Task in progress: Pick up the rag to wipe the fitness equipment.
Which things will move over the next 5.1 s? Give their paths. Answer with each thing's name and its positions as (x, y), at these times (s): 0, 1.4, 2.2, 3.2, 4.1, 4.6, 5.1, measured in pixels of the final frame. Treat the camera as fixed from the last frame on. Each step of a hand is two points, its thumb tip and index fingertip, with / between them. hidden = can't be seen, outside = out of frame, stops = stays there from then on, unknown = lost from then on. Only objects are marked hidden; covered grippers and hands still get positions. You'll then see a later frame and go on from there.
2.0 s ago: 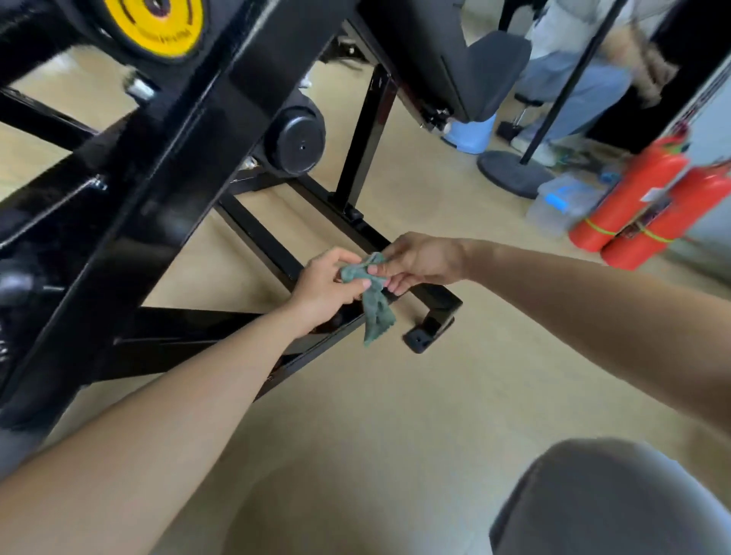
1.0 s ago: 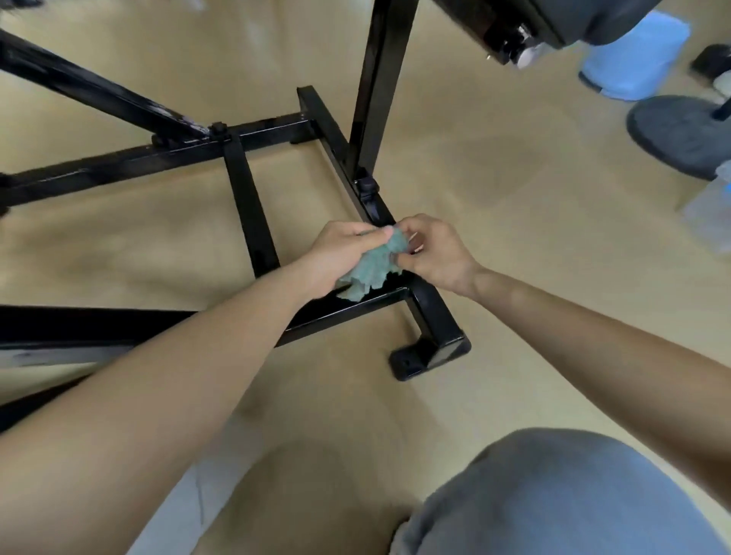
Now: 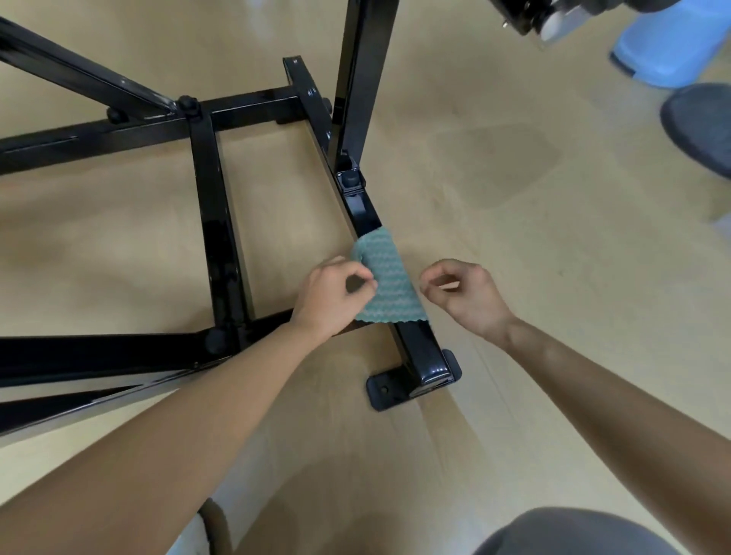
green cleaning rag: (387, 278) (387, 277) (427, 366) (359, 304) (254, 329) (232, 314) (241, 304)
left hand: (373, 285)/(375, 277) (387, 286)/(381, 257) (419, 378)/(420, 360) (348, 332)/(344, 292) (209, 305)/(210, 304) (207, 285)/(212, 274) (239, 289)/(230, 284)
right hand: (420, 290)/(417, 282) (401, 310)/(399, 277) (434, 383)/(447, 361) (372, 323)/(359, 282) (279, 336)/(268, 313) (264, 332)/(247, 299) (292, 335)/(290, 307)

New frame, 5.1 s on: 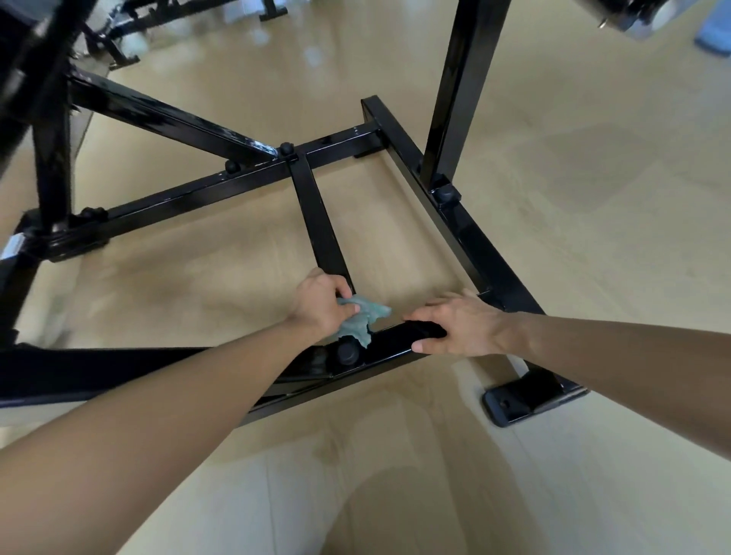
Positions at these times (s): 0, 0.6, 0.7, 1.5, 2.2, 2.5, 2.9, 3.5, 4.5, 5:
green cleaning rag: (360, 318) (350, 305) (352, 304) (336, 238) (321, 193) (334, 218) (348, 285) (338, 256) (347, 290) (345, 256)
left hand: (356, 303)/(349, 299) (339, 312)/(359, 294) (343, 310)/(359, 291) (335, 240)/(325, 228) (328, 204)/(317, 195) (338, 227)/(334, 223) (357, 273)/(360, 276) (351, 250)/(352, 248) (356, 288)/(362, 282) (349, 255)/(349, 251)
right hand: (414, 345)/(404, 319) (412, 346)/(426, 329) (412, 346)/(426, 325) (454, 247)/(458, 216) stops

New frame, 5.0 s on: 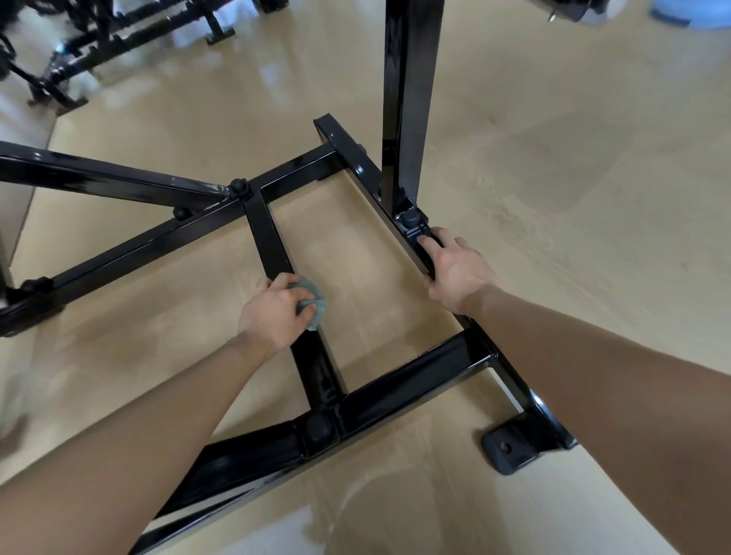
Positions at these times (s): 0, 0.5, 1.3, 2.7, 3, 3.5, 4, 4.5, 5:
green cleaning rag: (310, 303) (260, 320) (294, 335) (273, 285) (274, 255) (292, 270) (283, 257) (339, 347) (334, 337)
left hand: (313, 303)/(314, 296) (245, 315)/(248, 311) (247, 291)/(290, 331) (253, 252)/(273, 279) (281, 240)/(286, 253) (305, 295)/(311, 281) (320, 292)/(308, 286) (330, 375)/(345, 368) (331, 376)/(342, 358)

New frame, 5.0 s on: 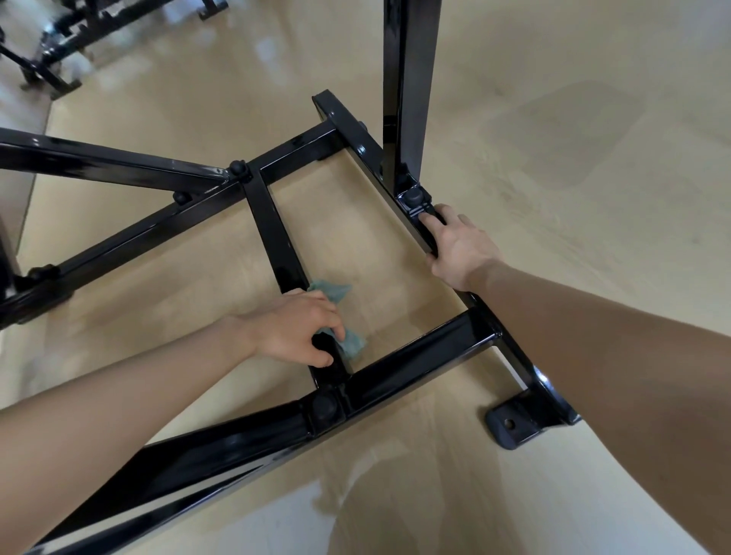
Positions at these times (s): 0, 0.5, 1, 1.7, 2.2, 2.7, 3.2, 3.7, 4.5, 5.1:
green cleaning rag: (338, 318) (366, 294) (397, 169) (409, 45) outside (407, 145) (418, 207) (455, 262) (389, 225) (436, 277)
left hand: (335, 357)/(346, 339) (360, 286)/(368, 283) (390, 156)/(380, 140) (394, 61)/(384, 34) (395, 3)/outside (390, 155)/(382, 136) (401, 221)/(412, 209) (445, 251)/(439, 265) (386, 226)/(375, 222) (442, 272)/(437, 265)
right hand: (431, 257)/(426, 217) (432, 257)/(425, 216) (434, 256)/(424, 212) (412, 53)/(427, 38) outside (418, 143)/(427, 139) (444, 204)/(439, 205) (476, 254)/(473, 251) (458, 291)/(444, 246) (453, 292)/(450, 242)

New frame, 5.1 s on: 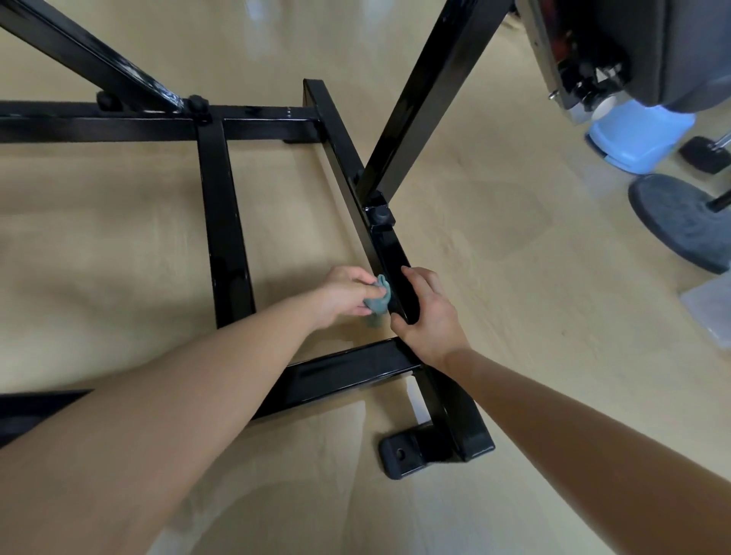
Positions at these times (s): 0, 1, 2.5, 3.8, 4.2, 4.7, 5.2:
green cleaning rag: (378, 296) (448, 335) (419, 265) (493, 425) (432, 375) (421, 423) (246, 388)
left hand: (385, 293)/(381, 285) (422, 352)/(410, 305) (423, 351)/(415, 306) (416, 365)/(410, 312) (360, 387)/(363, 343) (308, 413)/(338, 369) (14, 471)/outside
right hand: (392, 315)/(403, 267) (450, 339)/(440, 326) (419, 271)/(417, 255) (491, 438)/(489, 424) (443, 391)/(425, 372) (430, 429)/(414, 419) (256, 406)/(237, 377)

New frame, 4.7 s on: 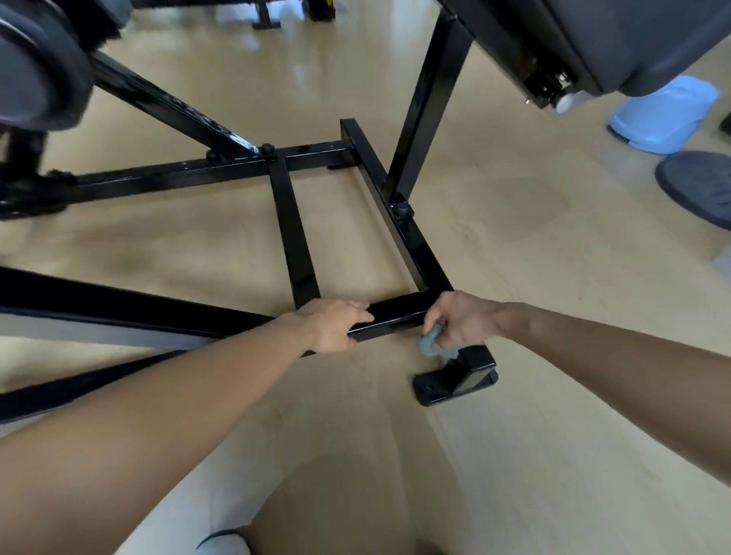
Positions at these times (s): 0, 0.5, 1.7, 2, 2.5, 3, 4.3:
green cleaning rag: (434, 342) (313, 321) (36, 267) outside outside outside hidden
left hand: (354, 337)/(374, 312) (205, 334)/(191, 307) outside outside outside outside unknown
right hand: (440, 345)/(429, 340) (320, 332)/(307, 315) (36, 298)/(16, 262) outside outside outside unknown

